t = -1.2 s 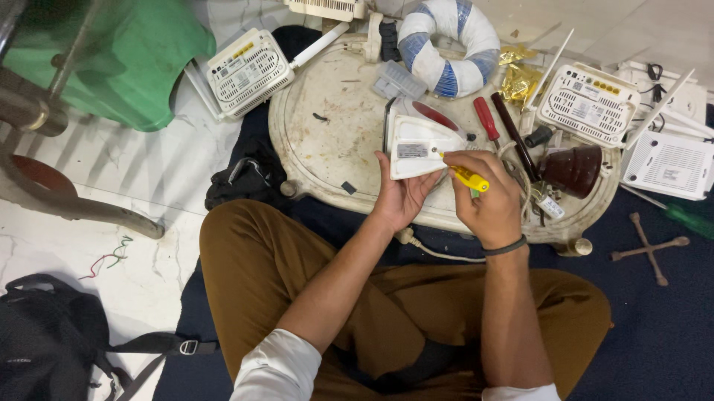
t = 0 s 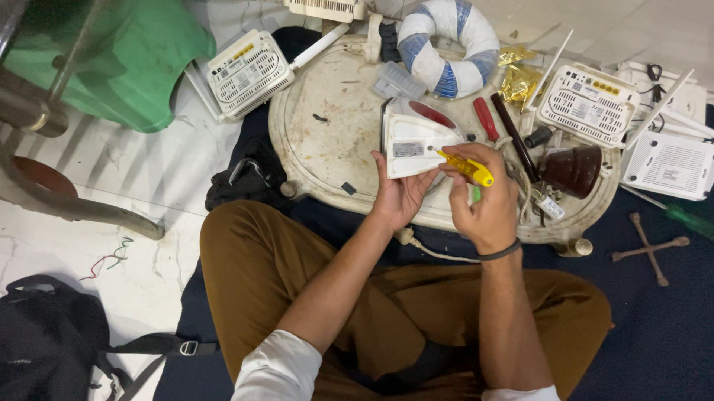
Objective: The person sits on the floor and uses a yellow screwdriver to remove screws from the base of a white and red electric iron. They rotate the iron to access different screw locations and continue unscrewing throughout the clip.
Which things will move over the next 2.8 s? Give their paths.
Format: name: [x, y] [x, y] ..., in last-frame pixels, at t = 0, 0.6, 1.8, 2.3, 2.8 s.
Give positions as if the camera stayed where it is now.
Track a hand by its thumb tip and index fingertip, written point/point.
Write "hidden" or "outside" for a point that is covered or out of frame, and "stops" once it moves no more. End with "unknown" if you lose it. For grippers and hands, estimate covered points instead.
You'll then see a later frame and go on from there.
yellow screwdriver: [466, 167] [457, 170] [461, 174] [466, 168] [450, 176]
right hand: [458, 174]/[460, 149] [449, 175]/[451, 157] [445, 170]/[456, 158] [470, 173]/[460, 146] [436, 185]/[454, 163]

